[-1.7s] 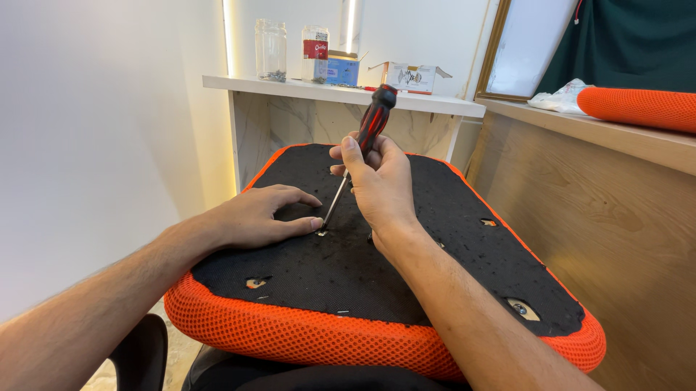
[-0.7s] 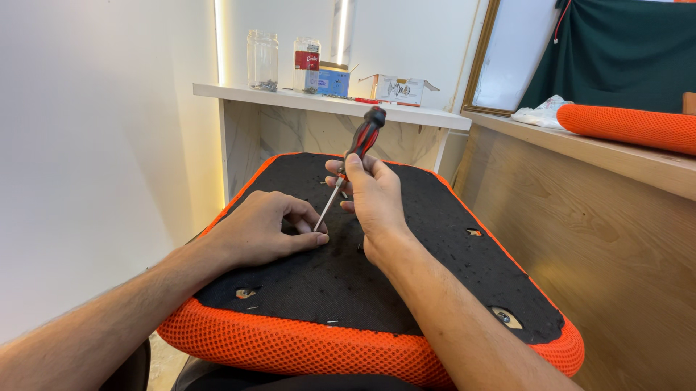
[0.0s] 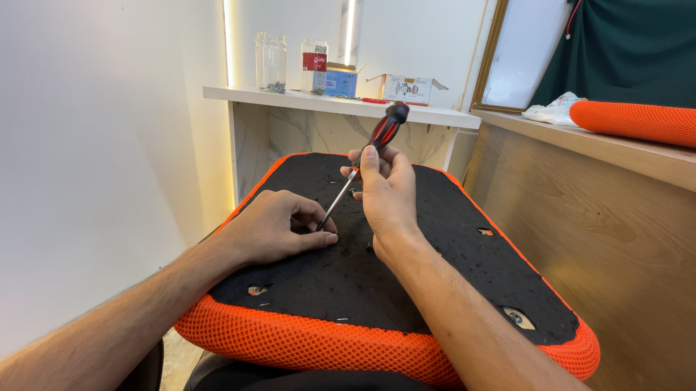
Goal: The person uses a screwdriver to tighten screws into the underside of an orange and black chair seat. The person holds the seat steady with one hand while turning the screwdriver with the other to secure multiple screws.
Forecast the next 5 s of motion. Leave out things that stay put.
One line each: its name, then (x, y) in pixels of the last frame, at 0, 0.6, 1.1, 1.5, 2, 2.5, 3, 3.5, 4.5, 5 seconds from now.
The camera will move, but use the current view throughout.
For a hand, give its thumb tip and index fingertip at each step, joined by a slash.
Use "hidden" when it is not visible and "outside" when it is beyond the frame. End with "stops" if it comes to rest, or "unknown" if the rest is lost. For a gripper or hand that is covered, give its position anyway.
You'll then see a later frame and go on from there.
red and black screwdriver: (368, 155) (350, 153) (349, 154) (359, 154) (373, 165) (374, 166) (358, 159) stops
left hand: (333, 242)/(331, 234) (311, 243)/(327, 226) (305, 243)/(323, 226) (320, 240)/(324, 230) (319, 243)/(324, 230) (307, 239)/(328, 220) (308, 239)/(328, 221) (313, 240)/(328, 224) (323, 244)/(328, 231) (324, 244)/(327, 231)
right hand: (370, 149)/(365, 151) (349, 151)/(348, 145) (345, 152)/(345, 147) (350, 147)/(343, 141) (364, 142)/(355, 148) (359, 145)/(353, 153) (352, 148)/(354, 153) (345, 149)/(341, 155) (355, 147)/(343, 149) (357, 144)/(343, 150)

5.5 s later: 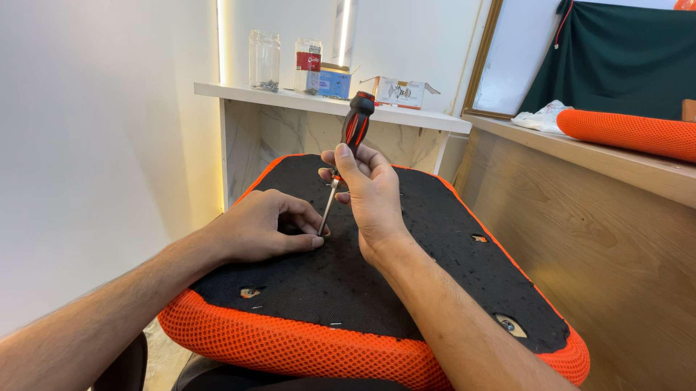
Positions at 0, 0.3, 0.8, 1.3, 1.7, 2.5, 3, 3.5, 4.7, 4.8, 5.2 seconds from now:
red and black screwdriver: (346, 153) (357, 164) (353, 163) (353, 160) (353, 162) (370, 170) (361, 166) (368, 171) (359, 166) (355, 161) (354, 163)
right hand: (344, 146)/(339, 147) (370, 147)/(344, 147) (365, 149)/(345, 148) (358, 147)/(342, 147) (364, 147)/(344, 145) (358, 145)/(348, 154) (355, 145)/(351, 156) (348, 155)/(354, 155) (376, 144)/(346, 145) (356, 145)/(343, 150) (368, 147)/(341, 148)

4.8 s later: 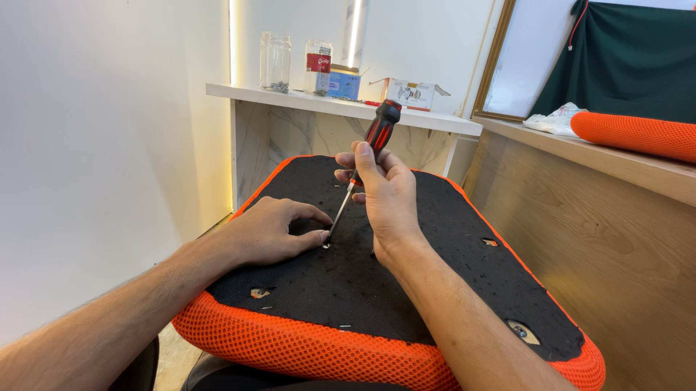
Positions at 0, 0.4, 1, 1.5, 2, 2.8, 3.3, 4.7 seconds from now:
red and black screwdriver: (364, 161) (363, 163) (369, 168) (374, 173) (373, 163) (465, 201) (494, 199) (578, 233)
small dark screw: (328, 240) (327, 240) (326, 238) (324, 236) (326, 234) hidden hidden (490, 216)
left hand: (324, 238)/(330, 223) (324, 238)/(328, 224) (324, 236)/(327, 222) (319, 235)/(325, 220) (319, 241)/(330, 228) (362, 228)/(360, 213) (420, 212)/(419, 206) (493, 221)/(496, 210)
right hand: (367, 145)/(353, 149) (378, 147)/(350, 148) (380, 152)/(360, 155) (385, 158)/(366, 162) (381, 152)/(373, 137) (467, 166)/(455, 181) (498, 177)/(483, 189) (587, 223)/(580, 222)

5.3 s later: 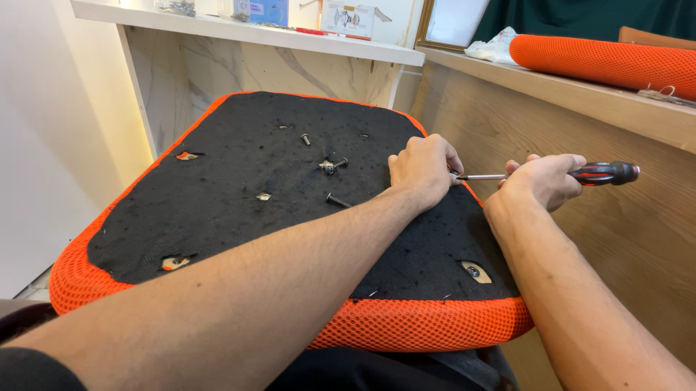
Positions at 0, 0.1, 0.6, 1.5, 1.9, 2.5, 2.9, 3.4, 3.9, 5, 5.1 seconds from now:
red and black screwdriver: (555, 175) (556, 170) (547, 171) (523, 158) (534, 140) (522, 132) (499, 114) (470, 109) (477, 112) (485, 116) (488, 115)
small dark screw: (457, 177) (458, 178) (453, 173) (443, 164) (451, 177) (451, 180) (448, 180) (448, 183) stops
left hand: (455, 181)/(456, 174) (454, 181)/(455, 174) (449, 186)/(453, 181) (436, 186)/(446, 166) (436, 187)/(446, 170) (438, 188)/(446, 170) (437, 190)/(446, 173) (440, 192)/(446, 172) (449, 199)/(449, 174) (457, 201)/(440, 192) (457, 202)/(439, 190)
right hand: (582, 159)/(553, 165) (582, 153)/(562, 165) (561, 151)/(546, 164) (522, 150)/(522, 150) (524, 133)/(544, 125) (510, 128)/(529, 114) (484, 116)/(535, 67) (467, 97)/(477, 39) (462, 102)/(492, 48) (472, 113)/(507, 53) (472, 106)/(515, 45)

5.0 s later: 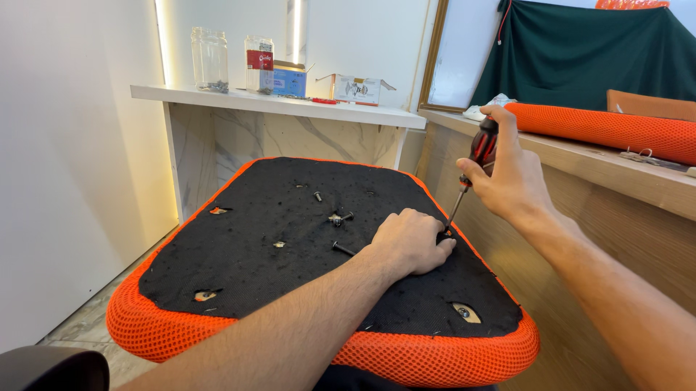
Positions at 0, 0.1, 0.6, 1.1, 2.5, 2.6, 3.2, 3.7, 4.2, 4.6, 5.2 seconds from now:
red and black screwdriver: (472, 169) (474, 169) (479, 171) (473, 168) (479, 169) (480, 170) (474, 169) (468, 165) (464, 165) (467, 168) (452, 164)
left hand: (452, 246)/(437, 237) (452, 247)/(437, 235) (451, 246)/(437, 236) (449, 241)/(418, 240) (447, 240)/(416, 237) (446, 239)/(416, 236) (446, 239)/(417, 235) stops
right hand: (461, 167)/(487, 118) (460, 161)/(492, 112) (473, 155)/(501, 113) (463, 164)/(492, 112) (471, 165)/(507, 110) (479, 163)/(514, 114) (469, 165)/(503, 111) (462, 162)/(482, 111) (456, 161)/(476, 110) (452, 164)/(477, 105) (441, 159)/(458, 108)

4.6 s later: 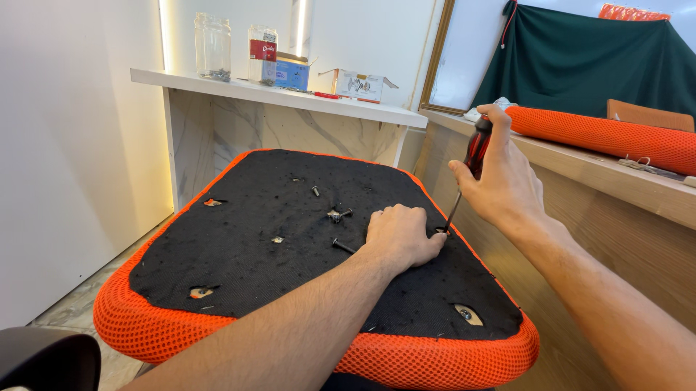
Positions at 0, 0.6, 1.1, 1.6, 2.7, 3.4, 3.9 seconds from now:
red and black screwdriver: (469, 169) (454, 165) (466, 167) (467, 165) (468, 168) (467, 168) (477, 168)
right hand: (454, 164)/(483, 106) (443, 159)/(463, 109) (456, 158)/(479, 106) (462, 164)/(483, 110) (460, 162)/(485, 109) (456, 160)/(482, 106) (470, 158)/(496, 111)

